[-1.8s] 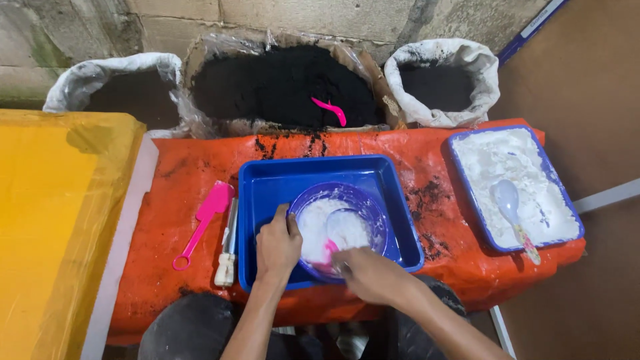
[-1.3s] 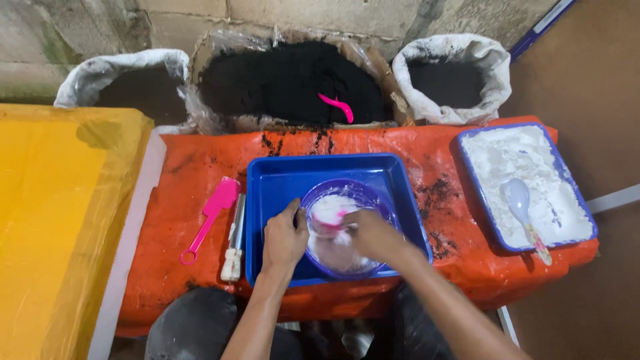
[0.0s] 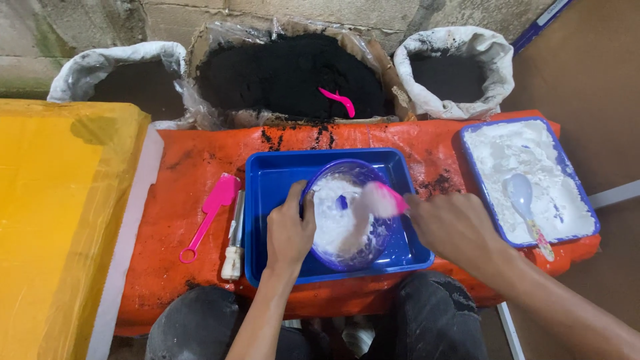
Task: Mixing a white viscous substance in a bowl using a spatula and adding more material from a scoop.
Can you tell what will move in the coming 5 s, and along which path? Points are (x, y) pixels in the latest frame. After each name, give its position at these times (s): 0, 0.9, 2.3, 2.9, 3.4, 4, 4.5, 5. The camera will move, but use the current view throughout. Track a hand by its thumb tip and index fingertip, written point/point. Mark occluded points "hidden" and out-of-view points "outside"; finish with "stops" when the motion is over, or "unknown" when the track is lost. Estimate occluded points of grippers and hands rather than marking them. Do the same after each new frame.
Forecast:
pink plastic mixing spoon: (392, 201) (338, 227) (367, 250) (363, 215) (411, 174) (429, 143) (428, 147) (437, 139)
left hand: (312, 196)/(309, 186) (305, 196)/(303, 184) (309, 199)/(307, 194) (292, 195)/(302, 195) (287, 192)/(296, 194) stops
right hand: (418, 216)/(413, 204) (366, 242)/(352, 228) (377, 262)/(378, 266) (366, 224)/(377, 239) (426, 192)/(414, 181) (444, 168)/(438, 155) (437, 172)/(435, 147) (450, 165)/(446, 154)

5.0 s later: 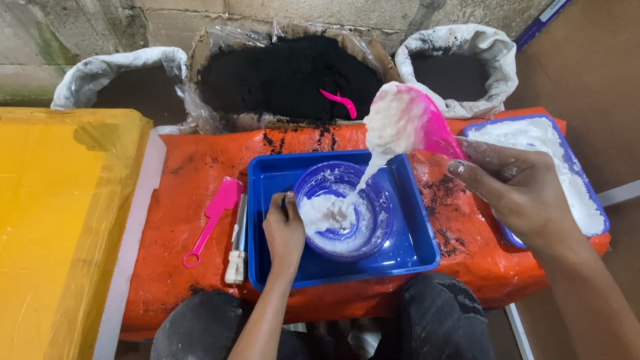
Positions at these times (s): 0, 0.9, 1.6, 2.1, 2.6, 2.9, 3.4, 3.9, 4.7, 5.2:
pink plastic mixing spoon: (440, 140) (443, 135) (448, 128) (397, 170) (348, 253) (345, 218) (359, 215) (378, 219) (373, 219) (369, 250)
left hand: (289, 195)/(295, 199) (290, 196)/(296, 201) (289, 196)/(296, 201) (289, 196)/(295, 199) (293, 201)/(292, 198) (304, 199)/(304, 195) (305, 202)/(306, 198) (304, 200)/(303, 194) (309, 198)/(308, 190) (293, 198)/(294, 195)
right hand: (454, 166)/(450, 155) (458, 167)/(461, 141) (460, 160)/(463, 134) (423, 197)/(413, 174) (370, 257)/(355, 257) (356, 223)/(348, 224) (371, 228)/(358, 226) (392, 232)/(388, 237) (390, 220)/(386, 225) (385, 253)/(377, 259)

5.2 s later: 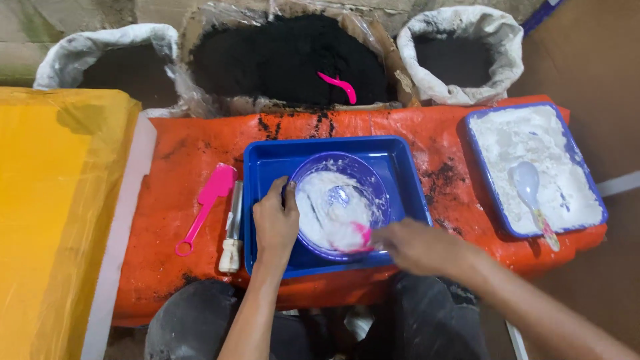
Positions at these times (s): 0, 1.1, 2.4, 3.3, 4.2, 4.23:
pink plastic mixing spoon: (367, 240) (350, 220) (352, 211) (363, 180) (331, 176) (334, 172)
right hand: (383, 243)/(374, 250) (372, 228)/(366, 221) (386, 216)/(379, 199) (383, 191)/(382, 183) (366, 186)/(354, 178) (366, 185)/(354, 176)

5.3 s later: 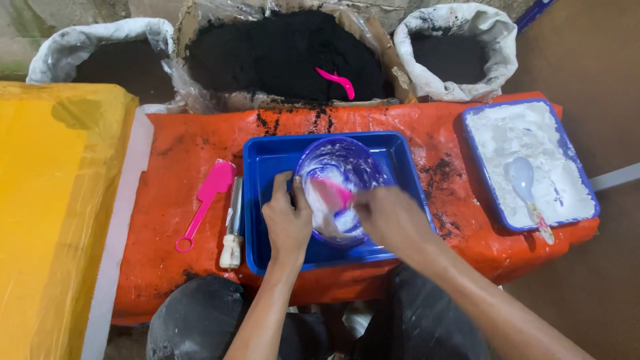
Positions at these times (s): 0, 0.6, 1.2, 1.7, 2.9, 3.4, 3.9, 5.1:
purple mixing bowl: (341, 191) (350, 204) (345, 200) (345, 197) (339, 191) (327, 190) (337, 190) (347, 193)
pink plastic mixing spoon: (342, 196) (375, 181) (341, 177) (362, 166) (343, 205) (413, 124) (341, 174) (362, 170)
left hand: (297, 183)/(296, 177) (302, 183)/(303, 177) (300, 184)/(300, 177) (300, 181)/(300, 174) (293, 180)/(293, 175) (275, 181)/(278, 179) (295, 180)/(292, 173) (305, 181)/(302, 170)
right hand: (360, 213)/(357, 214) (391, 202)/(390, 201) (373, 201)/(368, 197) (381, 183)/(378, 183) (357, 219)/(356, 226) (424, 149)/(417, 144) (357, 199)/(355, 199) (371, 186)/(378, 196)

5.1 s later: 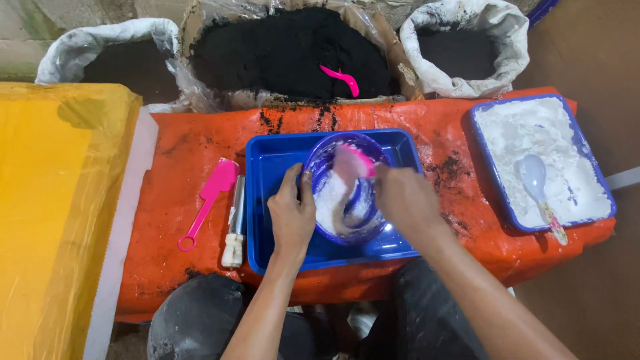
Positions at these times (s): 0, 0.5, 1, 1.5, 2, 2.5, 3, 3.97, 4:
purple mixing bowl: (348, 187) (340, 191) (331, 185) (333, 186) (336, 189) (352, 187) stops
pink plastic mixing spoon: (364, 164) (357, 219) (325, 214) (320, 184) (333, 169) (360, 162) (376, 166) (372, 192) (372, 196)
left hand: (305, 176)/(301, 165) (289, 176)/(290, 171) (282, 177)/(280, 172) (286, 177)/(286, 171) (290, 179)/(287, 171) (309, 176)/(306, 164) (301, 176)/(298, 166) (305, 179)/(303, 168) (305, 179)/(303, 169)
right hand: (373, 180)/(381, 190) (385, 226)/(382, 226) (355, 228)/(356, 228) (350, 201)/(346, 200) (359, 185)/(357, 187) (381, 179)/(383, 187) (394, 184)/(399, 193) (403, 210)/(394, 203) (401, 215)/(394, 211)

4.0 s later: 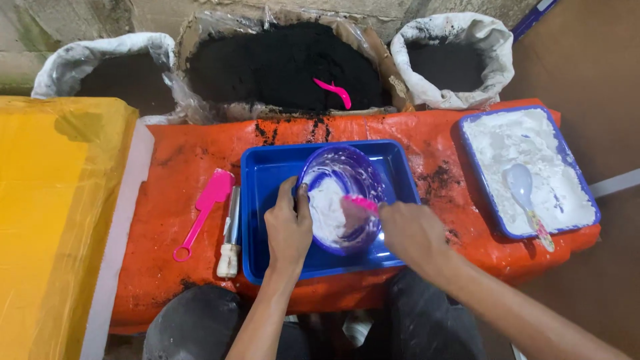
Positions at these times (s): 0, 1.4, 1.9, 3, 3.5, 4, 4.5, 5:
pink plastic mixing spoon: (366, 205) (395, 153) (405, 132) (385, 166) (362, 223) (341, 238) (329, 203) (337, 182)
left hand: (301, 189)/(299, 179) (286, 187)/(288, 184) (289, 185)/(290, 183) (292, 186)/(290, 180) (292, 189)/(289, 182) (294, 188)/(289, 180) stops
right hand: (394, 223)/(388, 219) (413, 168)/(408, 150) (426, 151)/(426, 125) (401, 182)/(399, 176) (392, 232)/(385, 231) (373, 243)/(366, 237) (354, 224)/(357, 228) (356, 207)/(357, 211)

